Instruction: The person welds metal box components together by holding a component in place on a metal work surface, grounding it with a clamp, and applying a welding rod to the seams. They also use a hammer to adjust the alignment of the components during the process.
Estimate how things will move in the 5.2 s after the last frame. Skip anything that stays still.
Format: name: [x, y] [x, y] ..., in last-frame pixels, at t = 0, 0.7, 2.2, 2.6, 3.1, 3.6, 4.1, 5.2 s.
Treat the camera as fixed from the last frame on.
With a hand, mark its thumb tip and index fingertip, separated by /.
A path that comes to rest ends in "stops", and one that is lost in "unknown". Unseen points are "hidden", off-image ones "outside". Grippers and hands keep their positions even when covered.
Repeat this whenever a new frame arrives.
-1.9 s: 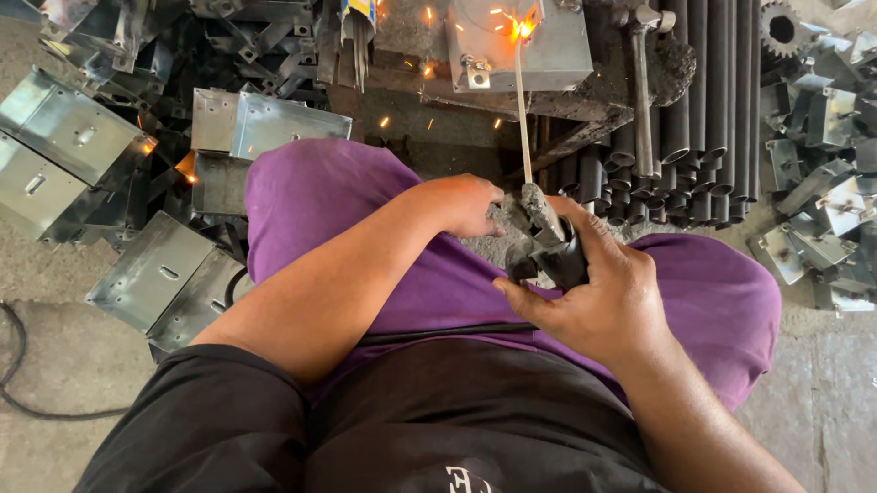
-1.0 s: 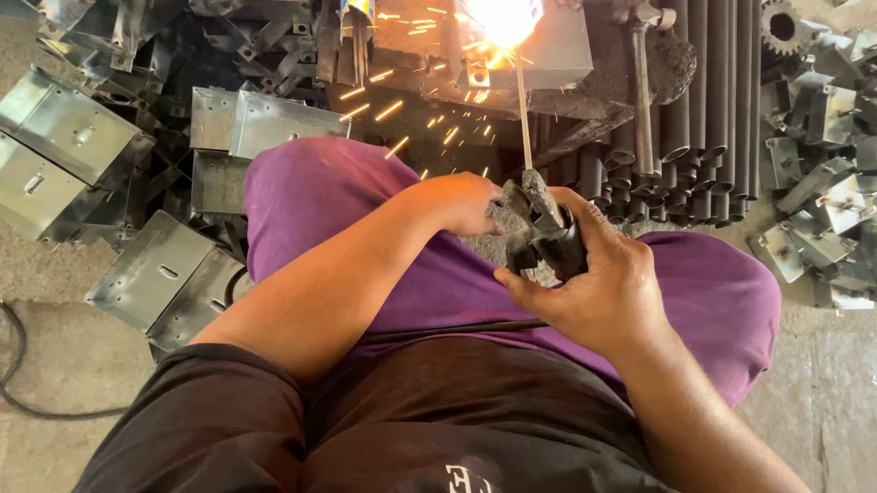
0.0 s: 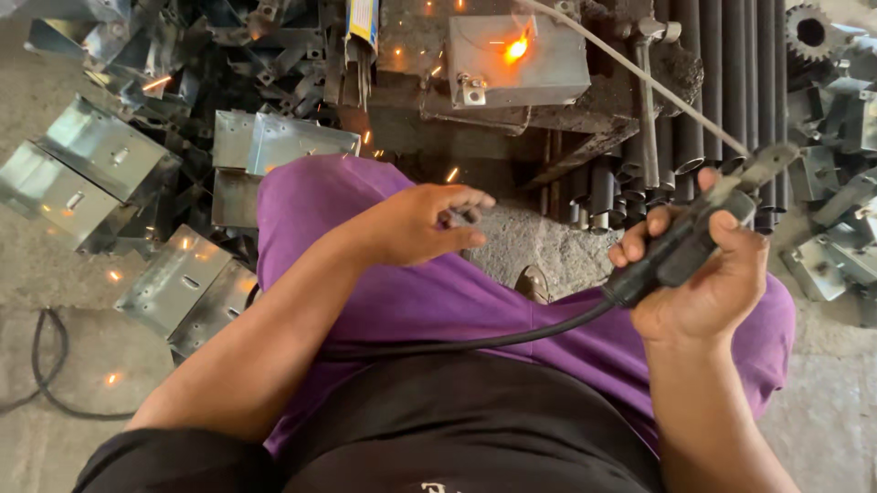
welding electrode holder with rod: [696, 233] [771, 350] hidden hidden hidden hidden [798, 354] [798, 354]
galvanized metal box with tabs: [519, 60] [535, 77] hidden hidden hidden hidden hidden hidden
galvanized metal box with tabs: [219, 308] [219, 308] [219, 308] [219, 308] [181, 319] [112, 313] [503, 104] [483, 147]
left hand: [480, 241]/[490, 204] [461, 102]/[467, 133] [334, 210]/[336, 157] [215, 259]/[194, 251] [244, 335]/[224, 328] [128, 300]/[136, 303] [475, 105]/[456, 108] outside
right hand: [732, 221]/[709, 167] [850, 363]/[825, 350] [848, 253]/[827, 258] [612, 164]/[618, 160] unknown

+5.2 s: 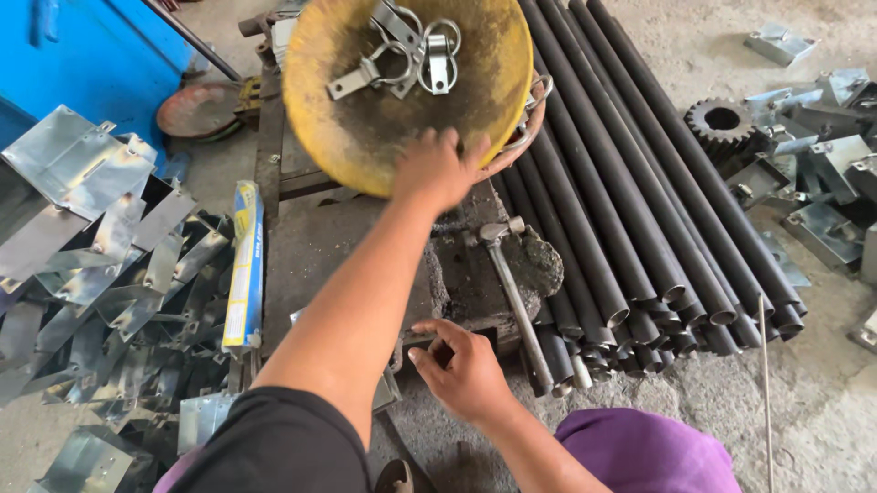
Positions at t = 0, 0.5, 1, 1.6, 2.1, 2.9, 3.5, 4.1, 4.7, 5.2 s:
galvanized metal box with tabs: [384, 386] [384, 386] [384, 386] [384, 386] [384, 386] [384, 386] [384, 386] [384, 386] [260, 312] [310, 306]
metal ring latch: [438, 58] [438, 58] [440, 136] [448, 135] [363, 149] [291, 344] [293, 339] [305, 324] [290, 325] [274, 326]
ball-peen hammer: [515, 294] [515, 294] [515, 294] [515, 294] [515, 294] [485, 270] [434, 305] [336, 373] [451, 317] [471, 317]
yellow bowl: [407, 85] [430, 88] [421, 90] [415, 93] [407, 101] stops
left hand: [481, 143]/[449, 130] [458, 178]/[458, 165] [485, 172]/[463, 146] [454, 154]/[440, 140] [375, 152]/[363, 155] [298, 306]/[298, 302] [297, 302]/[300, 302] [300, 298]/[298, 288] [230, 358]/[209, 366] [294, 322]/[291, 306]
right hand: [415, 355]/[418, 330] [419, 357]/[421, 332] [418, 361]/[420, 334] [419, 362]/[420, 332] [427, 348]/[432, 317] [502, 316]/[525, 276] [336, 450]/[356, 408] [376, 438]/[403, 403] [489, 357]/[515, 318] [506, 359]/[534, 315]

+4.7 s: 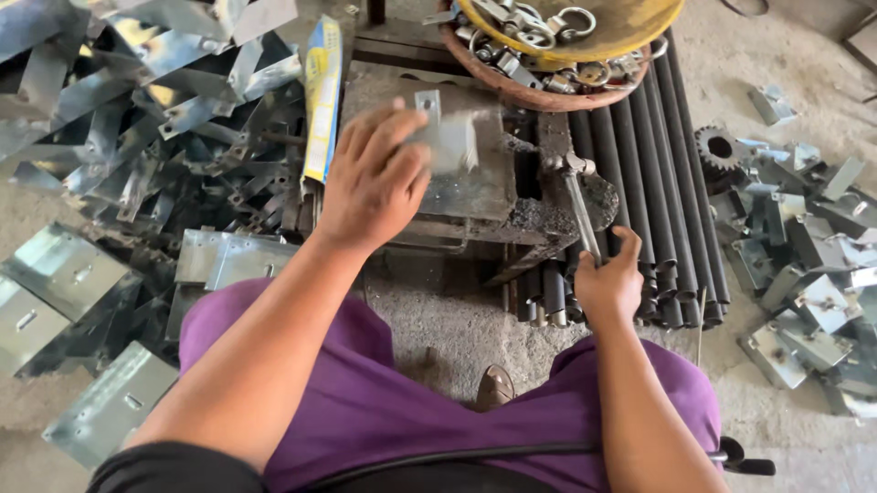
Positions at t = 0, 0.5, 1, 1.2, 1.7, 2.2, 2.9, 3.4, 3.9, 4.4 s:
welding electrode holder with rod: [737, 457] [737, 457] [737, 457] [737, 457] [752, 490] [741, 341] [674, 293] [647, 294] stops
galvanized metal box with tabs: [441, 140] [438, 163] [441, 160] [445, 164] [447, 172] stops
metal ring latch: [435, 168] [435, 160] [440, 145] [447, 154] [443, 151] [444, 155] stops
ball-peen hammer: [580, 212] [581, 222] [583, 241] stops
left hand: [428, 165]/[420, 161] [439, 167]/[438, 153] [445, 147]/[438, 136] [446, 145]/[441, 142] [436, 142]/[439, 138] [435, 147]/[438, 144] stops
right hand: [586, 257]/[620, 233] [584, 267]/[618, 241] [796, 408]/[814, 405] [784, 477]/[763, 487] [762, 466]/[722, 457] [746, 314]/[725, 312] [596, 312]/[632, 303] [568, 314]/[607, 302] stops

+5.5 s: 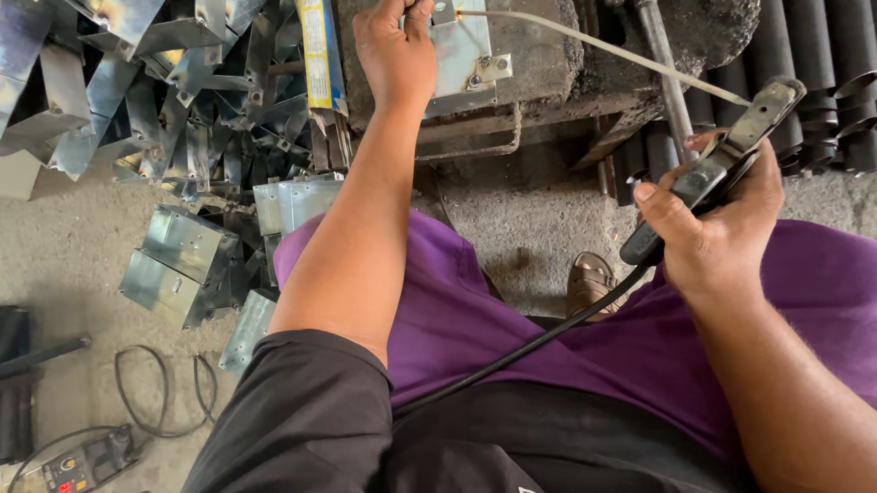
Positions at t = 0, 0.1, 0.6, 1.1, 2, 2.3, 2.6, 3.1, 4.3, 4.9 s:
welding electrode holder with rod: [713, 173] [708, 173] [711, 173] [722, 166] [713, 169] [712, 168] [733, 162] [792, 163] outside outside
galvanized metal box with tabs: [452, 37] [452, 37] [452, 37] [452, 37] [452, 37] [452, 37] [452, 37] [452, 37] [460, 15] outside
metal ring latch: [443, 12] [442, 12] hidden hidden hidden hidden hidden [431, 18] outside [474, 2]
left hand: outside/[422, 7] [426, 1]/[423, 4] [415, 7]/outside [418, 6]/outside outside [415, 4]/outside outside [335, 21]/[296, 29] [379, 106]/[487, 93] [422, 63]/[409, 32]
right hand: [649, 189]/[697, 163] [642, 188]/[693, 167] [648, 191]/[692, 157] [667, 188]/[710, 153] [664, 178]/[697, 146] [662, 180]/[697, 150] [686, 162]/[720, 139] [813, 118]/[802, 126] outside outside

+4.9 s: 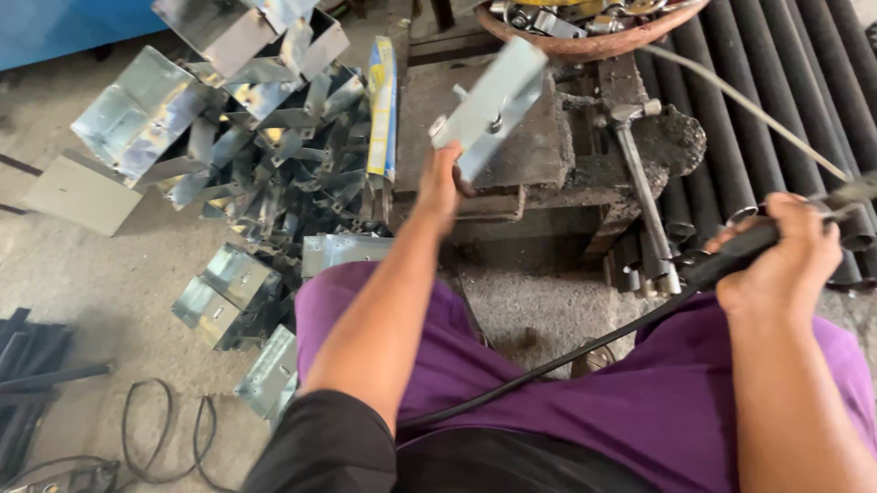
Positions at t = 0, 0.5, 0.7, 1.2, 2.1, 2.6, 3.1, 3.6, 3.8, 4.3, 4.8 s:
welding electrode holder with rod: [767, 236] [701, 229] [700, 233] [693, 239] [689, 236] [692, 234] [555, 263] [421, 289] [414, 290] stops
galvanized metal box with tabs: [491, 110] [499, 152] [497, 140] stops
metal ring latch: [495, 120] [498, 144] [497, 136] [497, 136] [497, 136] [497, 136] [497, 136] hidden hidden hidden hidden
left hand: [454, 150]/[449, 133] [444, 203]/[432, 130] [442, 196]/[433, 176] [451, 201]/[445, 199] [453, 201]/[448, 197] [457, 200]/[451, 196] [536, 299]/[530, 291] [533, 294]/[538, 290] [532, 294]/[537, 290] [530, 290]/[539, 288] [521, 301]/[538, 294]
right hand: [786, 201]/[786, 207] [662, 236]/[690, 205] [666, 242]/[692, 210] [661, 241]/[683, 212] [657, 241]/[678, 214] [663, 234]/[683, 207] [523, 280]/[556, 226] [415, 320]/[420, 255] [410, 317]/[414, 254] [415, 314]/[418, 252] [414, 311]/[412, 247]

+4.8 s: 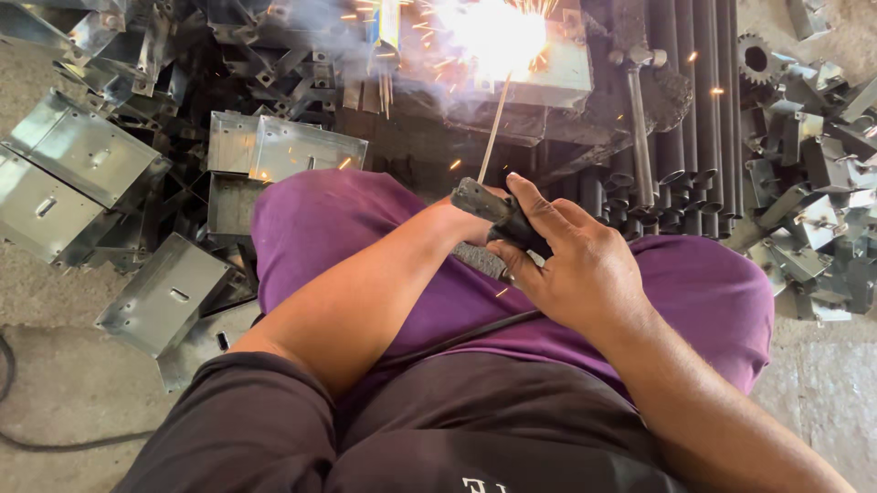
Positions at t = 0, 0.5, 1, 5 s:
galvanized metal box with tabs: [164, 294] [164, 294] [164, 294] [199, 204]
left hand: [527, 249]/[539, 244] [519, 248]/[539, 237] [531, 231]/[537, 234] [153, 161]/[175, 173]
right hand: [492, 250]/[514, 172] [496, 245]/[519, 171] [484, 255]/[513, 174] [650, 145]/[664, 128]

